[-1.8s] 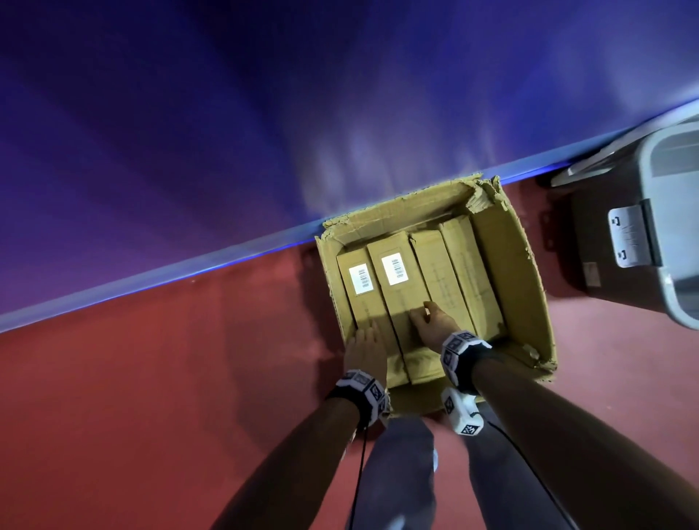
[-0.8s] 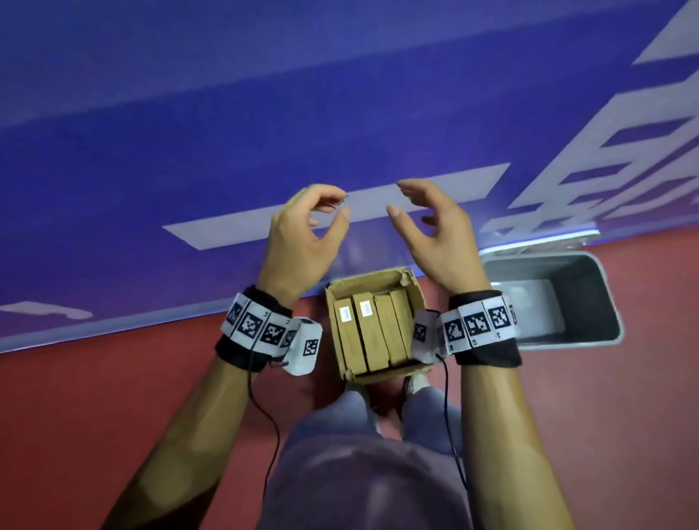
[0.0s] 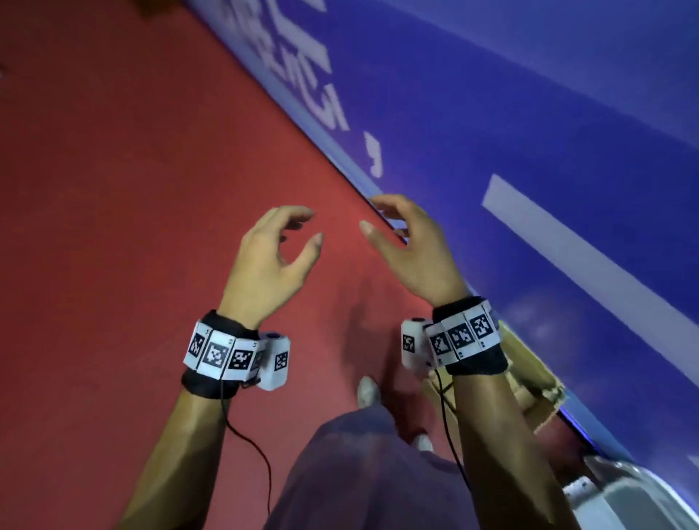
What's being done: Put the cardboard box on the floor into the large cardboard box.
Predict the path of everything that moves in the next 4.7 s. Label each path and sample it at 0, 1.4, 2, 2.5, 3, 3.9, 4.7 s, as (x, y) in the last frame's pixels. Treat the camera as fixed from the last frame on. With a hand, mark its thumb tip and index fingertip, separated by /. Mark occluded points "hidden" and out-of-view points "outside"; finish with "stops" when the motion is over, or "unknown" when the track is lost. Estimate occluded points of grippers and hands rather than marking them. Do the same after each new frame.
left hand: (318, 236)/(314, 217) outside outside outside outside outside outside
right hand: (363, 225)/(371, 202) outside outside outside outside outside outside

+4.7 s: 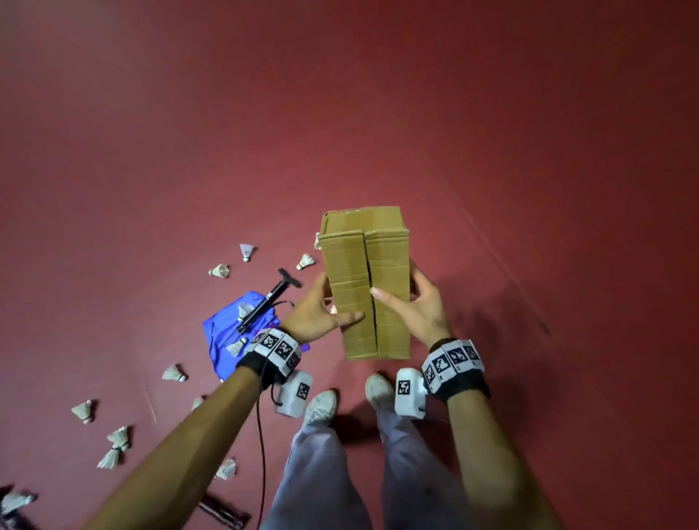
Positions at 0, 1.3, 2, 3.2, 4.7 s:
long plain cardboard box: (368, 284) hidden hidden hidden outside

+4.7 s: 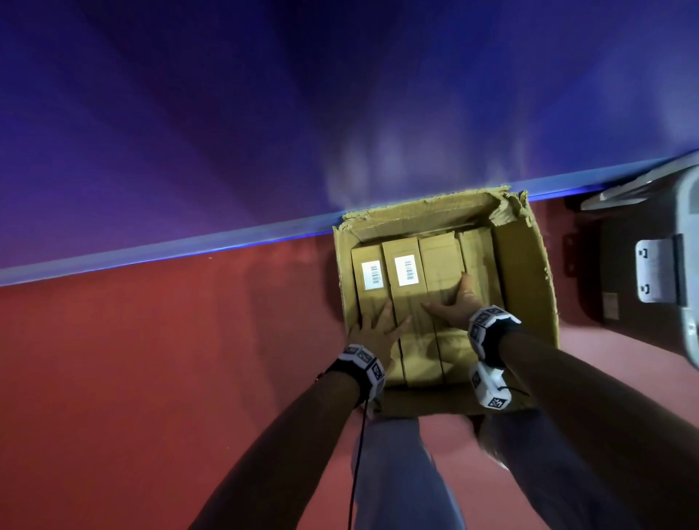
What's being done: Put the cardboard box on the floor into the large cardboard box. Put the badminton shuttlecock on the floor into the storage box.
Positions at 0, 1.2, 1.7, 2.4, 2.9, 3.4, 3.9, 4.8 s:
long plain cardboard box: (449, 304) (464, 320) stops

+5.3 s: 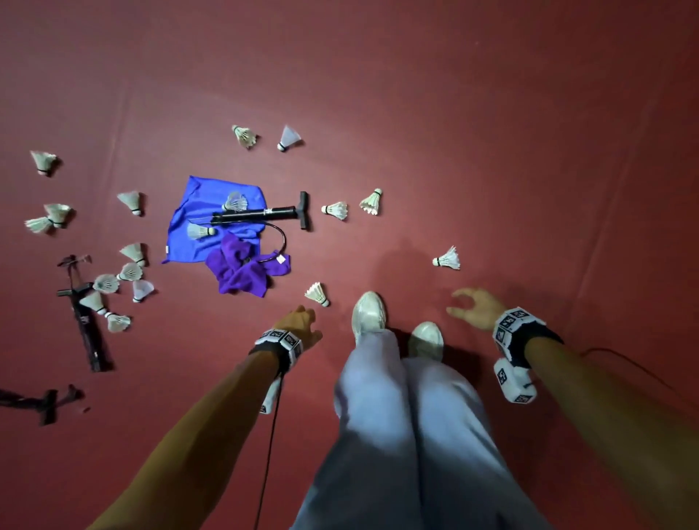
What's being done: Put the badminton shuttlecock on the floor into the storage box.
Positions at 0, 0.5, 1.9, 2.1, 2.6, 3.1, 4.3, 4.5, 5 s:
cream feather shuttlecock: (317, 294) (320, 294) hidden hidden hidden hidden outside outside outside
white shuttlecock: (448, 259) (445, 260) hidden hidden hidden hidden outside outside outside
left hand: (320, 334)/(310, 320) (330, 300)/(324, 302) unknown
right hand: (446, 313)/(452, 301) (430, 269)/(440, 265) unknown

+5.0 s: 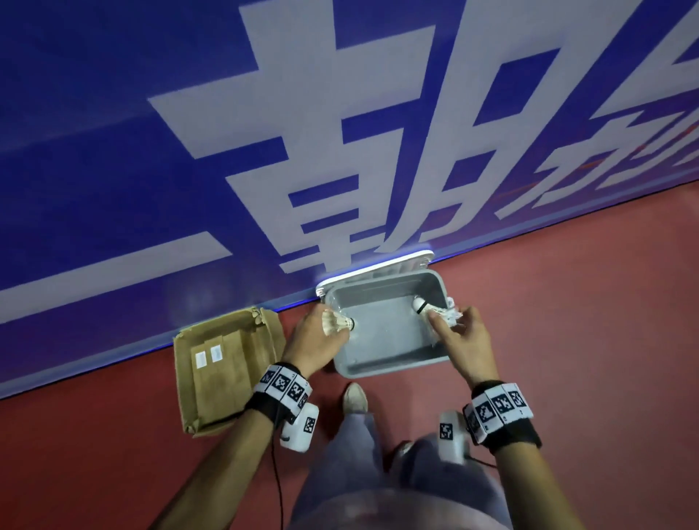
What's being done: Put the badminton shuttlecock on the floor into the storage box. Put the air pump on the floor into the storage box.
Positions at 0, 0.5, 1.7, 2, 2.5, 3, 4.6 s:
cream feather shuttlecock: (335, 322) (344, 375) (374, 322) stops
white shuttlecock: (437, 313) (420, 355) (393, 326) stops
left hand: (347, 330)/(338, 319) (354, 362)/(348, 355) (410, 234)/(404, 225) (443, 210)/(438, 195) (627, 494)/(636, 470) outside outside
right hand: (430, 314)/(447, 317) (407, 330)/(419, 345) (442, 226)/(442, 223) (508, 213)/(513, 210) outside outside outside

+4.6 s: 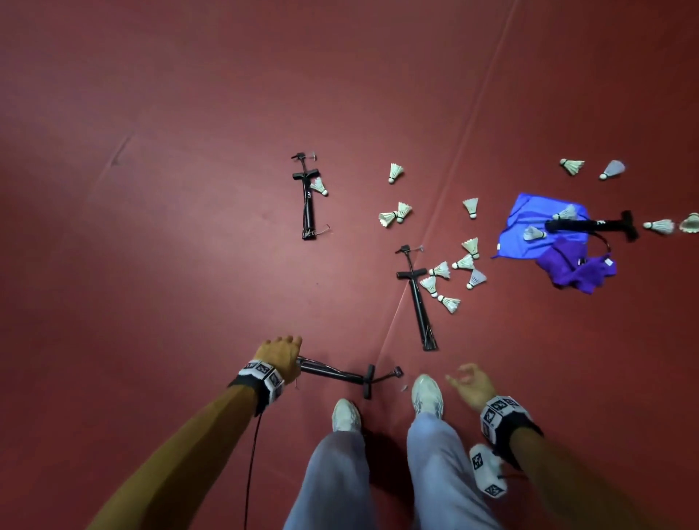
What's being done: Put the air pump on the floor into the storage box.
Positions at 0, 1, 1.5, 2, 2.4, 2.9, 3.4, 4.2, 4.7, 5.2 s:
black air pump: (333, 373) (326, 371) (321, 369) (341, 330) (199, 361) outside hidden hidden outside outside
black air pump: (421, 309) (418, 308) (426, 327) (498, 322) (430, 302) (152, 498) hidden hidden hidden outside
right hand: (443, 382)/(455, 377) (419, 342)/(432, 332) (436, 363)/(442, 348) (443, 344)/(460, 326) (379, 315)/(389, 306) outside unknown

